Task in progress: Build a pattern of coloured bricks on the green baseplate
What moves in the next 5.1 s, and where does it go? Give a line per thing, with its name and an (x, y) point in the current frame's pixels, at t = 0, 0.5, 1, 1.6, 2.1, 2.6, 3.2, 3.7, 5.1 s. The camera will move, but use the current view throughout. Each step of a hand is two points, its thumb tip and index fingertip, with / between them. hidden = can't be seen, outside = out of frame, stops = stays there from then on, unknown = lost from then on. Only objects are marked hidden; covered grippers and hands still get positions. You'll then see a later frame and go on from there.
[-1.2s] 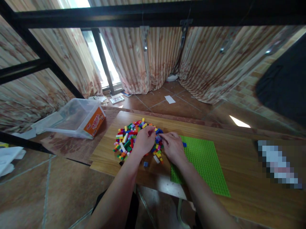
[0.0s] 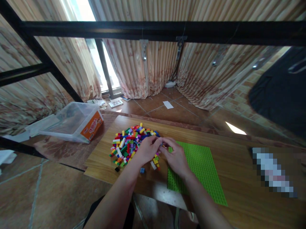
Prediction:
grey brick: hidden (182, 140) (190, 150) (187, 151) stops
left hand: (162, 138)/(163, 146) (164, 144)/(166, 146) (168, 152)/(169, 153) (179, 153)/(182, 148) (178, 157)/(183, 149) (178, 158)/(182, 151) (176, 157)/(181, 146) (164, 143)/(168, 138) (176, 152)/(180, 143)
right hand: (161, 147)/(158, 140) (184, 141)/(182, 137) (191, 151)/(187, 147) (187, 152)/(184, 150) (186, 151)/(182, 149) (185, 151)/(182, 149) (192, 149)/(188, 145) (189, 151)/(186, 149) (181, 153)/(179, 146)

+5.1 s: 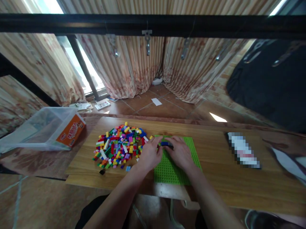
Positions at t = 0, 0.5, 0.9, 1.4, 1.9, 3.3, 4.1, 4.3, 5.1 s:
grey brick: (170, 144) (170, 144) (176, 138) (135, 174) (182, 145) (186, 143) (185, 143) (185, 143) (182, 149)
small light blue brick: (128, 168) (128, 168) (128, 168) (129, 170) (173, 143) (177, 140) (176, 141) (176, 140) (174, 147)
left hand: (160, 147)/(164, 137) (167, 156)/(168, 146) (154, 142)/(158, 134) (126, 133)/(130, 129) (156, 145)/(160, 140) (168, 151)/(170, 151) (165, 148)/(168, 150) (164, 152)/(168, 147) (161, 155)/(166, 143)
right hand: (166, 147)/(164, 140) (171, 145)/(170, 146) (179, 135)/(175, 136) (128, 173)/(126, 172) (174, 143)/(172, 142) (177, 141)/(175, 140) (177, 142)/(174, 141) (176, 141)/(174, 141) (173, 149)/(170, 147)

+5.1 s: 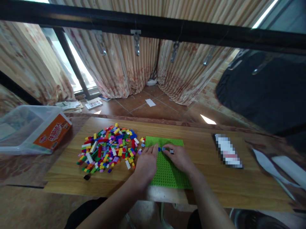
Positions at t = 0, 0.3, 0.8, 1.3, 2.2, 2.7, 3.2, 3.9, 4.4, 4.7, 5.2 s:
grey brick: (172, 151) (170, 151) (169, 150) (170, 149) (169, 149) (166, 149) (165, 150) (166, 150) stops
left hand: (150, 158)/(156, 145) (148, 157)/(155, 145) (154, 161)/(160, 150) (153, 161)/(160, 150) (151, 161)/(157, 148) (150, 160)/(155, 149) (155, 159)/(160, 148) (165, 161)/(164, 150) (164, 161)/(164, 148) (157, 154)/(155, 140) (157, 155)/(156, 140)
right hand: (163, 151)/(160, 149) (162, 151)/(159, 148) (162, 150)/(159, 148) (164, 150)/(162, 146) (172, 150)/(167, 149) (168, 151)/(166, 150) (167, 151)/(165, 150) (167, 150)/(165, 149) (171, 149)/(169, 145) (175, 143)/(174, 143) (170, 146)/(178, 139)

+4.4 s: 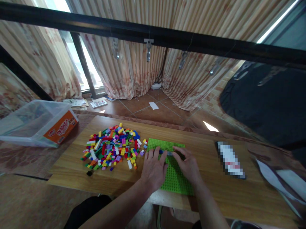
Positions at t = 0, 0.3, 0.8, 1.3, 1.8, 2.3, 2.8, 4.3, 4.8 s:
left hand: (166, 165)/(166, 152) (159, 156)/(158, 143) (159, 157)/(159, 143) (161, 163)/(161, 147) (159, 158)/(159, 146) (135, 140)/(138, 131) (137, 136)/(137, 135) (154, 144)/(153, 150) (153, 144)/(153, 150)
right hand: (173, 153)/(172, 149) (178, 147)/(177, 147) (172, 150)/(181, 143) (172, 148)/(178, 140) (172, 147)/(178, 141) (165, 149)/(163, 143) (164, 148)/(163, 143) (151, 151)/(149, 147) (153, 148)/(150, 146)

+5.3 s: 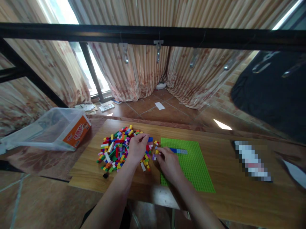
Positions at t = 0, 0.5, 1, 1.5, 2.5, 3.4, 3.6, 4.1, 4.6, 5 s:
dark blue brick: (150, 139) (156, 146) (174, 152) (195, 155) (185, 154) stops
left hand: (149, 137)/(151, 136) (155, 142)/(157, 141) (171, 150)/(172, 148) (173, 153)/(174, 152) (180, 161)/(184, 151) (182, 172)/(189, 161) (182, 172)/(188, 161) (183, 171)/(188, 160) (184, 172)/(189, 160) (187, 167)/(190, 162)
right hand: (157, 155)/(153, 150) (162, 149)/(159, 143) (175, 157)/(174, 148) (195, 157)/(195, 154) (186, 158)/(188, 160) (189, 153)/(188, 156) (189, 153)/(188, 156) (189, 152)/(188, 156) (186, 152)/(188, 157) (185, 152)/(187, 156)

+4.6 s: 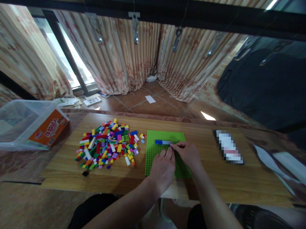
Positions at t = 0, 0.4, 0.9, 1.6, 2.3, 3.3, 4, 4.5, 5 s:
left hand: (168, 163)/(174, 151) (171, 158)/(174, 153) (167, 162)/(174, 152) (168, 159)/(173, 154) (168, 162)/(170, 159) (169, 163)/(174, 153) (167, 159)/(171, 150) stops
right hand: (172, 144)/(173, 148) (171, 144)/(173, 147) (176, 138)/(176, 147) (172, 149)/(173, 150) (171, 146)/(173, 148) (170, 145)/(174, 149) (173, 145)/(175, 150) (172, 146)/(174, 151) (171, 145)/(175, 140)

